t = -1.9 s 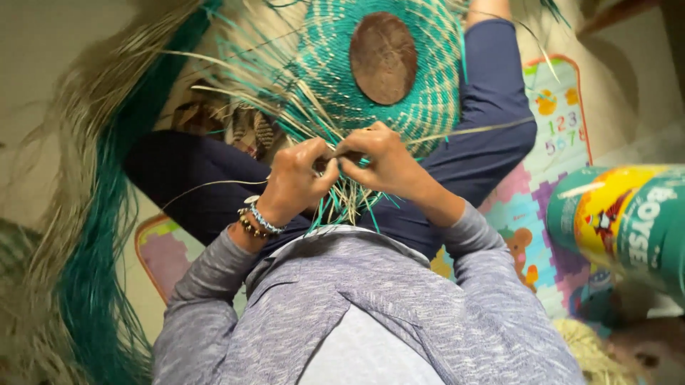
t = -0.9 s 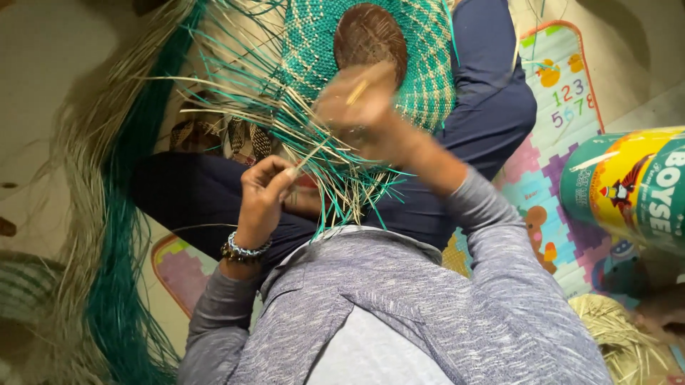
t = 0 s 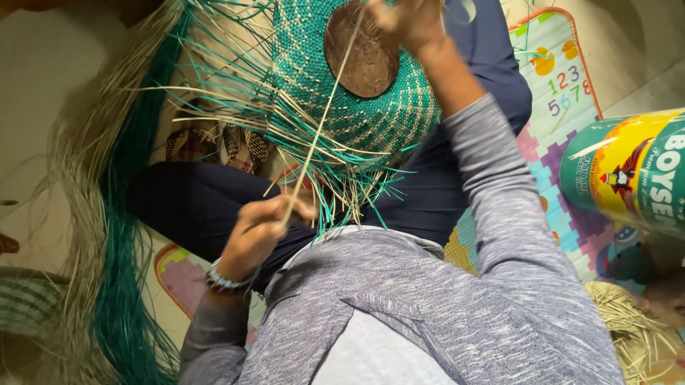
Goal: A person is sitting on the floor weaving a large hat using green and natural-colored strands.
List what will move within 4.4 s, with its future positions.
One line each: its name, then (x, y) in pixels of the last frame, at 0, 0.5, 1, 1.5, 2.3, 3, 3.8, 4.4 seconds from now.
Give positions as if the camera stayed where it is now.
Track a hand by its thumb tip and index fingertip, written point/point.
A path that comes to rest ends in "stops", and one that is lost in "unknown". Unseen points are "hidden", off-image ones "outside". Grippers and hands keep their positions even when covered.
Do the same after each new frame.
natural-colored straw strand: (324, 115) (238, 93) (319, 35) (302, 121) (278, 129) (248, 146) (208, 155) (253, 123)
left hand: (280, 230)/(285, 233) outside (286, 137)/(283, 128) (290, 121)/(288, 114) (234, 129)/(230, 128) (145, 156)/(148, 152) (36, 182)/(41, 187) (239, 136)/(240, 123)

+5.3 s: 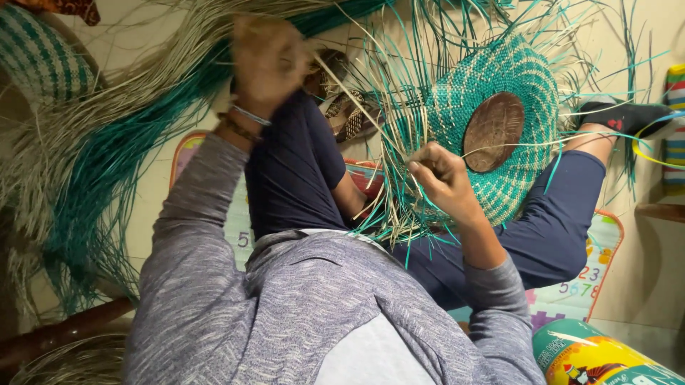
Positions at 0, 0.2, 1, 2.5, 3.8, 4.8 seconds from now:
green and natural woven hat: (484, 135) (484, 135) (484, 135) (484, 135) (484, 135) (504, 155)
natural-colored straw strand: (359, 107) (340, 111) (441, 165) (395, 128) (435, 130) (417, 133)
left hand: (299, 49)/(299, 45) (227, 26)/(222, 16) (284, 61)/(312, 38) (139, 66)/(152, 44) (398, 138)/(393, 142) (401, 141)/(393, 148)
right hand: (410, 168)/(410, 168) (432, 189)/(431, 188) (462, 180)/(465, 181) (534, 134)/(541, 138) (471, 140)/(477, 140) (438, 157)/(437, 154)

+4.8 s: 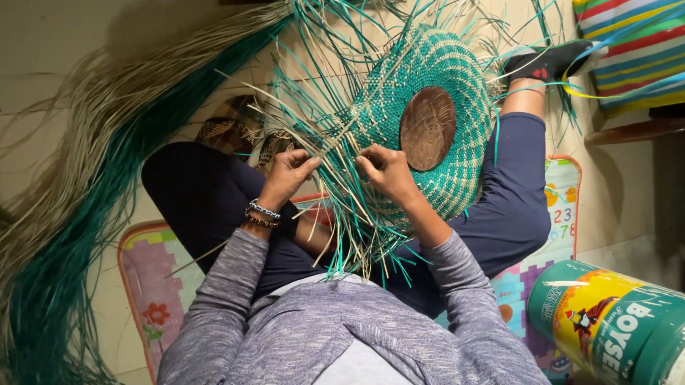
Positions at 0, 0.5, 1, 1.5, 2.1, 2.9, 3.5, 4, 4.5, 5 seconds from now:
right hand: (359, 161)/(357, 159) (361, 162)/(359, 160) (363, 164)/(360, 160) (363, 164)/(361, 160) (365, 166)/(384, 116) (390, 177)/(390, 172) (421, 183)/(424, 176) (367, 150)/(379, 146) (351, 144)/(365, 147) (362, 152)/(356, 136)

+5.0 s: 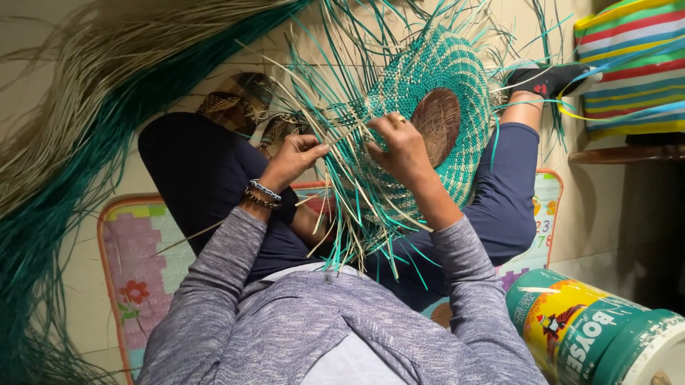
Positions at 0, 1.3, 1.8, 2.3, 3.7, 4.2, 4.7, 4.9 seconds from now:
green and natural woven hat: (429, 130) (430, 130) (430, 130) (434, 128) (420, 129) (415, 127) (407, 126) (407, 125)
natural-colored straw strand: (338, 137) (342, 136) (351, 131) (357, 123) (331, 130) (325, 134) hidden hidden
left hand: (330, 147)/(320, 160) (330, 148)/(322, 158) (322, 151)/(323, 149) (320, 148)/(321, 147) (316, 144)/(314, 145) (316, 143)/(313, 144) (309, 139)/(313, 144) (313, 143)/(313, 147)
right hand: (370, 143)/(368, 125) (366, 114)/(367, 120) (395, 94)/(392, 98) (411, 84)/(405, 88) (349, 135)/(345, 128) (349, 160)/(327, 132) (307, 137)/(334, 127) (321, 148)/(322, 140)

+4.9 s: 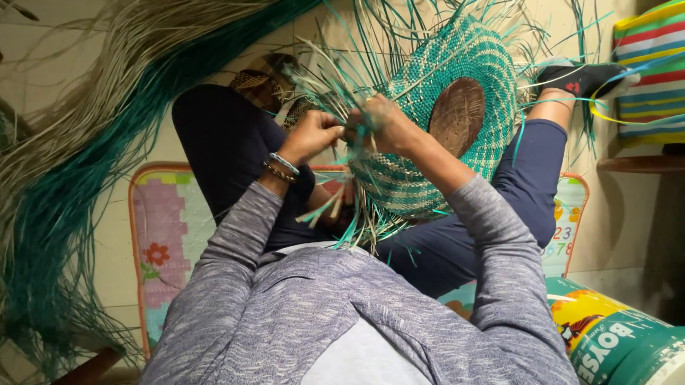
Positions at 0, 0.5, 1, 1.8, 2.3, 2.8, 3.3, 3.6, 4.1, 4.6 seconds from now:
left hand: (342, 134)/(343, 138) (345, 129)/(345, 131) (351, 128)/(349, 132) (349, 119)/(350, 125) (352, 123)/(352, 125) (352, 123)/(349, 129) (360, 125)/(353, 124) (358, 121)/(356, 118) stops
right hand: (351, 138)/(354, 130) (336, 121)/(359, 114) (356, 123)/(356, 114) (354, 127)/(360, 119) (358, 121)/(355, 117) (357, 119)/(371, 114) (362, 109)/(368, 104) (372, 122)/(367, 118) (369, 122)/(381, 122) (372, 117)/(375, 117)

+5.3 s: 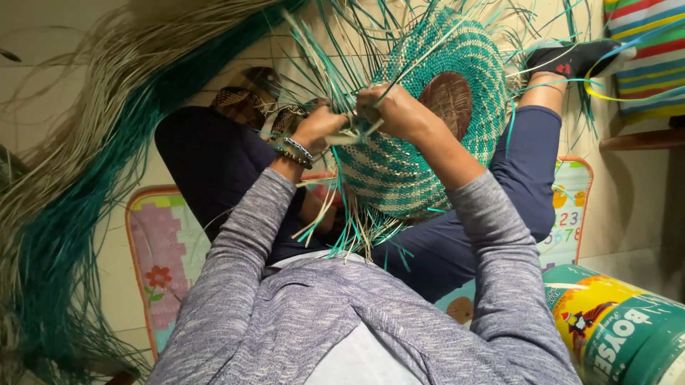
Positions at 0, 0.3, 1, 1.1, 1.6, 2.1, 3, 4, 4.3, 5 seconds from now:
natural-colored straw strand: hidden hidden hidden hidden hidden hidden (262, 189) (273, 153) (302, 128) (311, 140)
left hand: (345, 123)/(343, 119) (352, 121)/(343, 120) (346, 117)/(347, 124) (353, 117)/(345, 127) (360, 120)/(346, 124) (350, 98)/(340, 116) (262, 196)/(267, 196) (273, 157)/(276, 157) (268, 131)/(270, 126) (304, 146)/(302, 141)
right hand: (368, 117)/(361, 113) (360, 107)/(362, 103) (371, 115)/(374, 106) (375, 113)/(380, 104) (389, 118)/(397, 122) (351, 178)/(352, 195) (276, 190)/(269, 193) (276, 178)/(266, 168) (349, 133)/(345, 133) (312, 123)/(321, 132)

